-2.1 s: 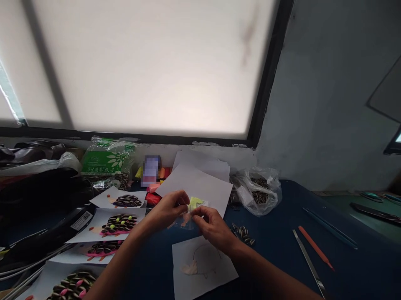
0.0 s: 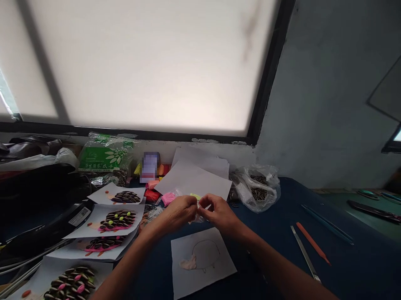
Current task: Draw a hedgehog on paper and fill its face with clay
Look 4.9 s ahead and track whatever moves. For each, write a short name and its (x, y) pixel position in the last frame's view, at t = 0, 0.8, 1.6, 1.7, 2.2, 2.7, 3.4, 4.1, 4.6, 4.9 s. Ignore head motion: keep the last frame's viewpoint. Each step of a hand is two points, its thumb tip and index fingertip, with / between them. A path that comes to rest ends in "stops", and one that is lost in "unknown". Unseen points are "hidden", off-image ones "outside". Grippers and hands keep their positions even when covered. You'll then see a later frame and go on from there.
small clear bag of peach clay: (197, 218) (176, 220) (165, 211) stops
piece of peach clay: hidden (190, 220) (186, 262) stops
left hand: (196, 208)/(195, 219) (177, 212)/(173, 216) (183, 233)/(187, 233) (184, 238)/(189, 235) (182, 244)/(187, 238) (182, 246)/(191, 240) stops
right hand: (196, 210)/(198, 210) (190, 221)/(188, 227) (199, 260)/(186, 263) (198, 262)/(185, 265) (196, 272)/(182, 268) (197, 272)/(181, 270) (198, 269)/(182, 266) (199, 272)/(183, 270) (198, 275)/(180, 268) (198, 265)/(181, 262)

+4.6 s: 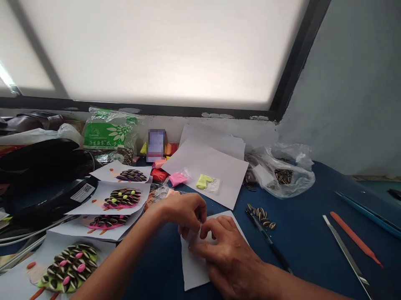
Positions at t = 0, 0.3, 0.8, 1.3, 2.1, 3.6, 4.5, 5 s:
right hand: (211, 263)/(191, 255) (212, 254)/(191, 248) (218, 262)/(196, 251) (207, 266)/(193, 254) (212, 256)/(202, 253) (208, 278)/(201, 257) (207, 273)/(200, 253) (214, 258)/(203, 252)

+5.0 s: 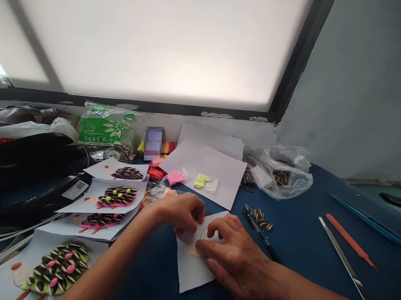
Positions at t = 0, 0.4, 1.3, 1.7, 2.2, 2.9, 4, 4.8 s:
left hand: (188, 230)/(198, 226) (188, 230)/(198, 226) (188, 230)/(198, 226) (189, 231)/(199, 226) (189, 231)/(198, 227) (189, 225)/(188, 221) (184, 225)/(195, 229) (189, 229)/(194, 229)
right hand: (211, 259)/(199, 253) (209, 261)/(191, 252) (205, 269)/(194, 263) (204, 266)/(189, 257) (205, 268)/(187, 254) (217, 252)/(197, 250) (207, 267)/(191, 253) (212, 262)/(193, 254)

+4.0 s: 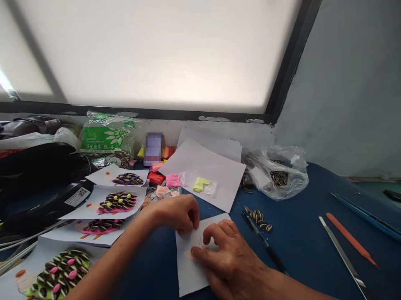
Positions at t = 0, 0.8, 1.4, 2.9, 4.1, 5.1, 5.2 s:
left hand: (183, 229)/(195, 232) (188, 233)/(194, 232) (188, 233)/(195, 231) (188, 234)/(195, 230) (188, 234)/(196, 222) (194, 230)/(196, 222) (195, 231)/(196, 222)
right hand: (206, 271)/(190, 257) (212, 265)/(193, 258) (219, 254)/(206, 250) (209, 260)/(192, 251) (218, 251)/(202, 249) (221, 264)/(195, 260) (219, 264)/(195, 262)

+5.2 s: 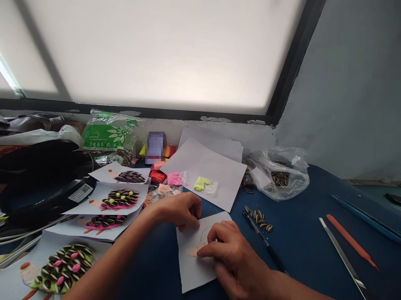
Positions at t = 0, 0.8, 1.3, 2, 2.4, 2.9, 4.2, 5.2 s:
left hand: (196, 229)/(197, 220) (195, 228)/(197, 220) (195, 228)/(197, 220) (188, 235)/(196, 221) stops
right hand: (220, 261)/(196, 259) (212, 266)/(194, 261) (213, 270)/(197, 264) (215, 271)/(200, 263) (224, 255)/(209, 253) (199, 255)/(198, 258) (206, 242)/(207, 247) (202, 241)/(198, 247)

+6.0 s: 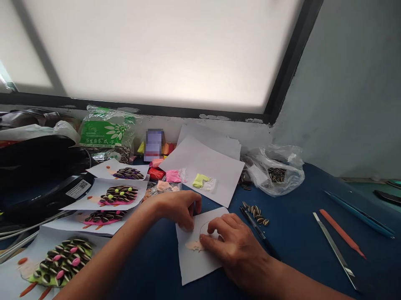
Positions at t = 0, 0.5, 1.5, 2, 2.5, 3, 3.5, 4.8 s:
left hand: (188, 229)/(196, 216) (188, 229)/(196, 216) (186, 230)/(196, 228) stops
right hand: (213, 240)/(201, 241) (215, 237)/(200, 233) (213, 254)/(203, 261) (216, 255)/(199, 256) (211, 256)/(195, 252) (212, 254)/(196, 253) (214, 252)/(197, 253) (223, 252)/(199, 251)

